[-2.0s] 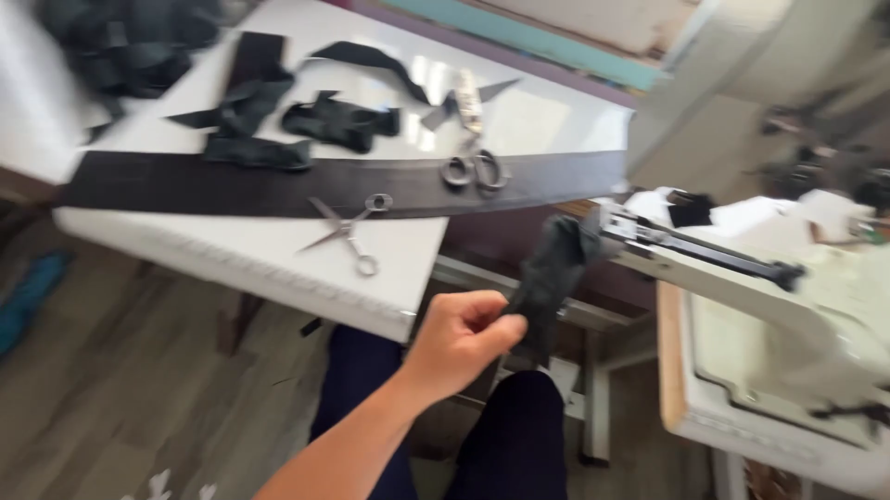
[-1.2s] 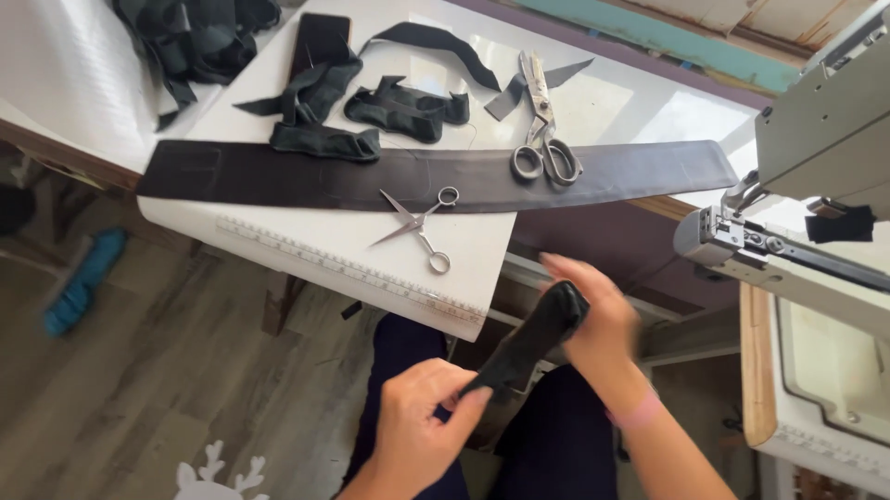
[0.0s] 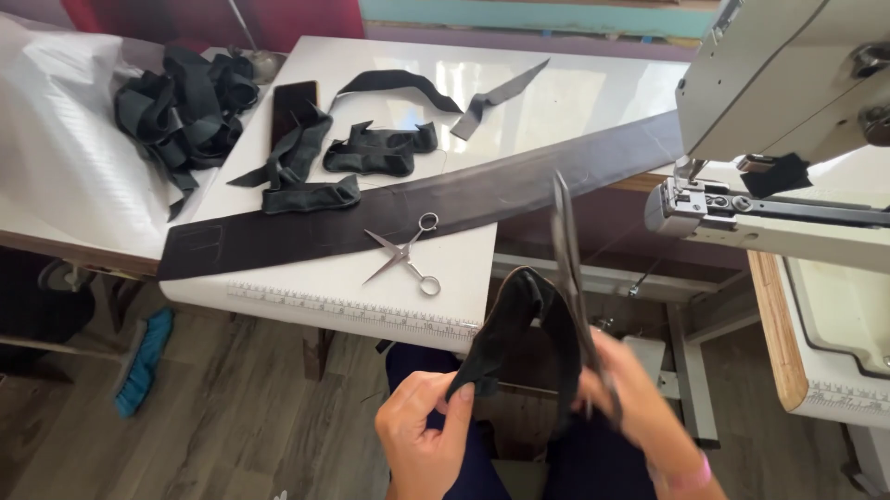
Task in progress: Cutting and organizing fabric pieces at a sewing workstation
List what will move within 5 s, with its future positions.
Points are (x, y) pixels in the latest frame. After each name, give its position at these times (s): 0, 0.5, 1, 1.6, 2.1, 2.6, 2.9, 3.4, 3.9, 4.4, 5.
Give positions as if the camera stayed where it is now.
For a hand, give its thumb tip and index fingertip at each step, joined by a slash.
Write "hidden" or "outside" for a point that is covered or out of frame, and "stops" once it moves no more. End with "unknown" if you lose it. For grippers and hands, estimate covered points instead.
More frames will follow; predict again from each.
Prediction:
black and tan leather piece: (508, 331) (493, 344) (488, 344) (475, 340) (466, 491) outside outside outside outside outside (464, 499)
large metal tailor's shears: (578, 312) (581, 378) (583, 401) (584, 383) (562, 396) (515, 446) (511, 450) outside outside (511, 440) (533, 425)
left hand: (462, 382)/(469, 382) (457, 396)/(460, 398) (453, 398)/(457, 397) (449, 400)/(451, 401) (496, 499)/(480, 492) outside outside outside outside outside/(384, 478) outside/(465, 491)
right hand: (569, 367)/(561, 359) (603, 474)/(572, 432) (592, 490)/(574, 449) (588, 480)/(579, 438) (513, 495)/(531, 460) outside outside outside outside outside outside/(520, 485)

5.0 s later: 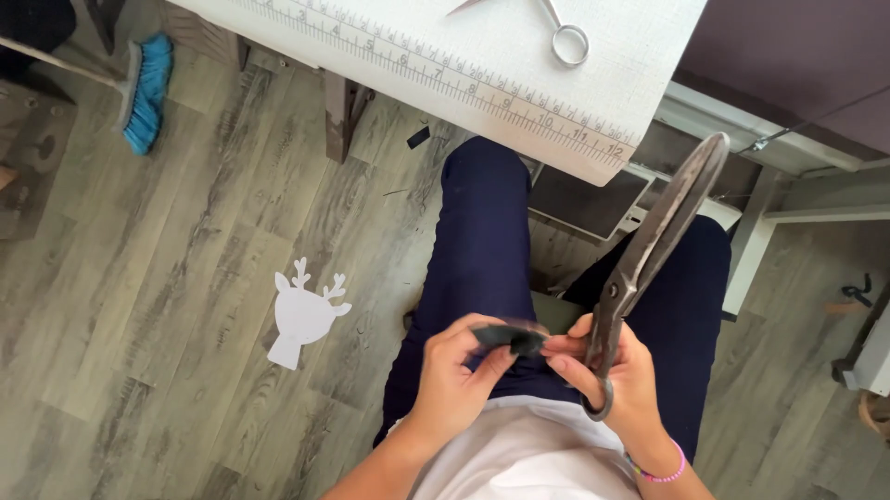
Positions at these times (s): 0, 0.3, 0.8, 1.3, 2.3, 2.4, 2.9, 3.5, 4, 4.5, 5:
black and tan leather piece: (512, 337) (496, 330) (504, 327) (545, 298) (531, 352) (522, 344) (506, 354) (507, 357) (508, 355) (511, 359) (514, 360)
large metal tailor's shears: (624, 285) (636, 289) (626, 292) (690, 293) (599, 293) (598, 297) (577, 376) stops
left hand: (517, 351)/(520, 335) (505, 326)/(512, 331) (483, 329)/(490, 345) (508, 378)/(507, 380) (554, 368)/(536, 338) (535, 350)/(521, 358) (526, 352)/(510, 359) (528, 356)/(515, 363) (529, 354)/(518, 358) (534, 360)/(520, 364) (540, 360)/(520, 370)
right hand: (552, 362)/(575, 336) (576, 368)/(588, 345) (554, 375)/(577, 351) (587, 353)/(620, 334) (558, 375)/(587, 349) (587, 401)/(591, 357) (667, 478)/(579, 440) (630, 467)/(579, 442) (642, 468)/(586, 443) (635, 467)/(586, 445) (620, 459)/(575, 437)

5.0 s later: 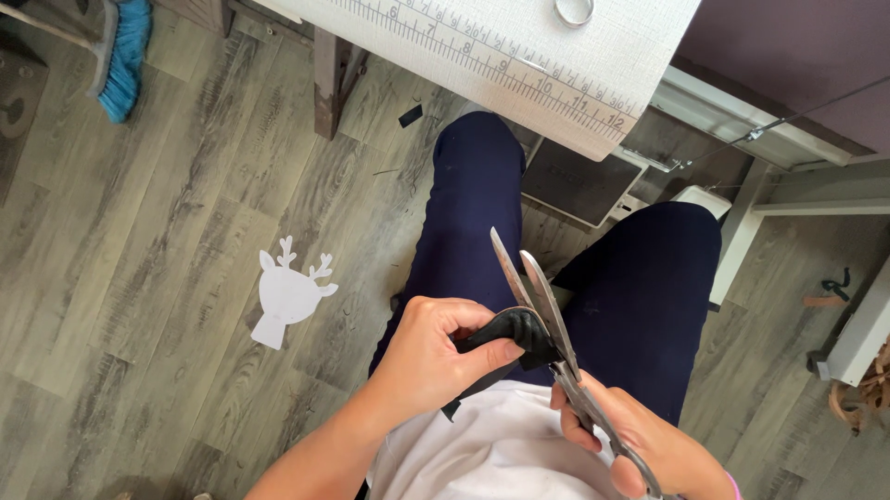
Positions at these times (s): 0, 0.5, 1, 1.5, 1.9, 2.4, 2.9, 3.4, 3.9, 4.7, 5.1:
black and tan leather piece: (501, 343) (501, 342) (496, 344) (501, 357) (493, 357) (481, 293) (469, 287) (459, 284) (461, 290) stops
large metal tailor's shears: (566, 365) (568, 367) (566, 369) (566, 370) (563, 371) (563, 329) (557, 337) (556, 334) (558, 339) (559, 347) (564, 350)
left hand: (527, 344)/(506, 354) (527, 342)/(514, 345) (522, 343)/(508, 348) (529, 359)/(514, 362) (513, 361)/(492, 368) (464, 356)/(490, 302) (523, 300)/(516, 303) (514, 298)/(503, 302) (515, 305)/(510, 300) (514, 315)/(515, 303) (512, 318)/(506, 303)
right hand: (604, 445)/(559, 422) (593, 436)/(565, 425) (605, 452)/(571, 432) (627, 472)/(559, 422) (597, 451)/(569, 430) (577, 430)/(537, 383) (588, 456)/(526, 387) (583, 449)/(540, 402) (606, 458)/(545, 405) (621, 461)/(553, 417) (580, 434)/(559, 424)

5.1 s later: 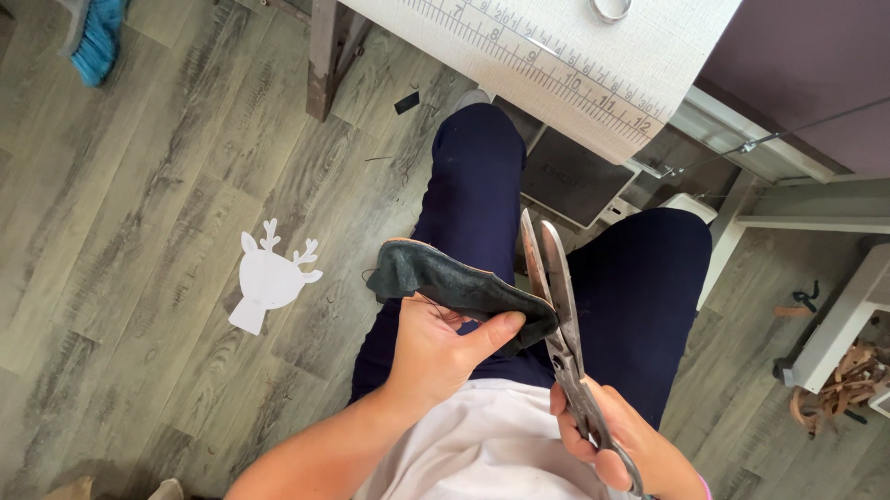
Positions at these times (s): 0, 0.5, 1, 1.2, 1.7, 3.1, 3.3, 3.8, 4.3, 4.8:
black and tan leather piece: (463, 287) (464, 286) (464, 262) (474, 268) (475, 270) (484, 269) (492, 283) (495, 301) (512, 327) (520, 341)
large metal tailor's shears: (565, 351) (561, 360) (552, 353) (555, 353) (554, 357) (571, 332) (616, 290) (606, 316) (560, 315) (550, 331)
left hand: (520, 318)/(515, 302) (522, 327)/(516, 303) (504, 311)/(490, 343) (506, 312)/(481, 352) (509, 314)/(469, 336) (521, 320)/(464, 338) (531, 327)/(529, 338) (481, 284)/(487, 303) (498, 284)/(508, 281) (517, 298)/(474, 311)
right hand: (579, 436)/(556, 425) (584, 422)/(561, 432) (616, 464)/(553, 421) (623, 463)/(560, 424) (622, 464)/(551, 425) (626, 451)/(546, 393) (564, 387)/(565, 339) (532, 361)/(568, 353) (587, 415)/(534, 361) (582, 429)/(507, 342)

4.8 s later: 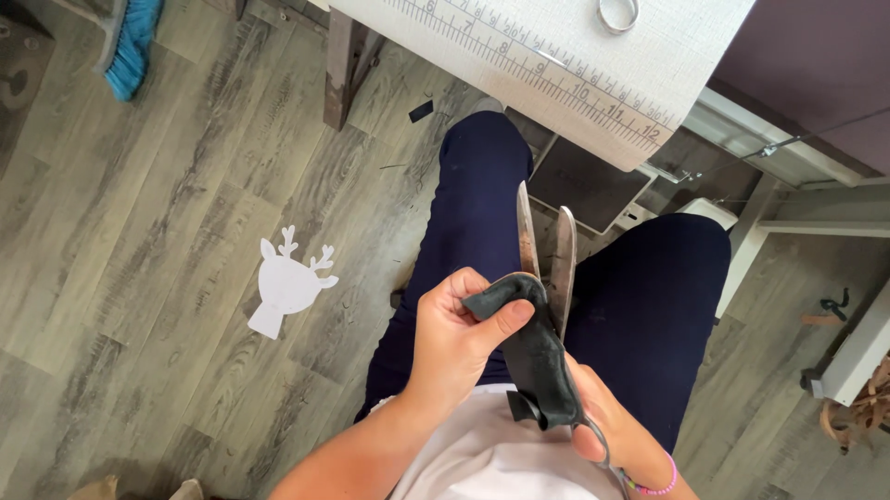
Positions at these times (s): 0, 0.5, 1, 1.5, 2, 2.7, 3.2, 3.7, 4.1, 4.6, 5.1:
black and tan leather piece: (533, 347) (533, 349) (538, 360) (529, 361) (523, 363) (509, 360) (505, 360) (497, 365) (484, 371) (469, 377) (461, 376)
large metal tailor's shears: (563, 337) (558, 335) (566, 343) (564, 345) (560, 351) (562, 349) (560, 349) (559, 353) (561, 358) (557, 363) (558, 368)
left hand: (530, 304)/(487, 317) (527, 303)/(488, 319) (534, 309)/(492, 322) (535, 311)/(495, 322) (535, 318)/(489, 325) (536, 324)/(529, 310) (534, 319)/(524, 314) (532, 324)/(521, 316) (529, 338)/(513, 331) (522, 353)/(513, 346) (515, 354)/(449, 331)
right hand: (595, 436)/(521, 349) (592, 448)/(519, 381) (602, 451)/(524, 341) (597, 449)/(546, 408) (603, 455)/(555, 413) (604, 453)/(535, 392) (607, 453)/(536, 399) (602, 452)/(554, 408) (617, 459)/(561, 414) (597, 460)/(564, 419) (625, 466)/(580, 428)

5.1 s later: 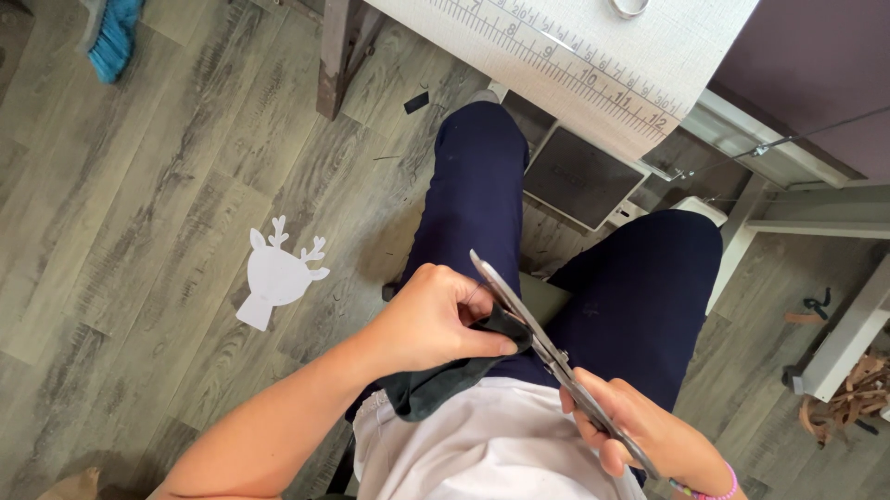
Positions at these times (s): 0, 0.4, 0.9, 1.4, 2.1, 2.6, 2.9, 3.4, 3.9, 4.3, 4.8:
black and tan leather piece: (456, 367) (484, 277) (440, 258) (451, 254) (445, 252) (447, 259) (445, 259) (444, 262) (457, 286) (539, 404) (546, 397)
large metal tailor's shears: (553, 360) (574, 316) (516, 323) (521, 313) (522, 312) (524, 314) (525, 313) (543, 297) (616, 282) (657, 302) (685, 314)
left hand: (511, 346)/(445, 321) (394, 272)/(497, 260) (482, 271)/(458, 270) (496, 263)/(474, 262) (497, 266)/(474, 257) (500, 271)/(480, 265) (503, 271)/(481, 264) (495, 267)/(474, 282) (485, 288)/(480, 286) (526, 384)/(538, 400) (544, 401)/(545, 408)
right hand: (620, 457)/(573, 420) (594, 420)/(550, 377) (517, 422)/(510, 372) (542, 411)/(502, 367) (531, 406)/(510, 375) (550, 414)/(506, 369) (551, 411)/(515, 372) (519, 375)/(519, 358) (540, 342)/(568, 333) (573, 361)/(593, 350) (585, 379)/(610, 363)

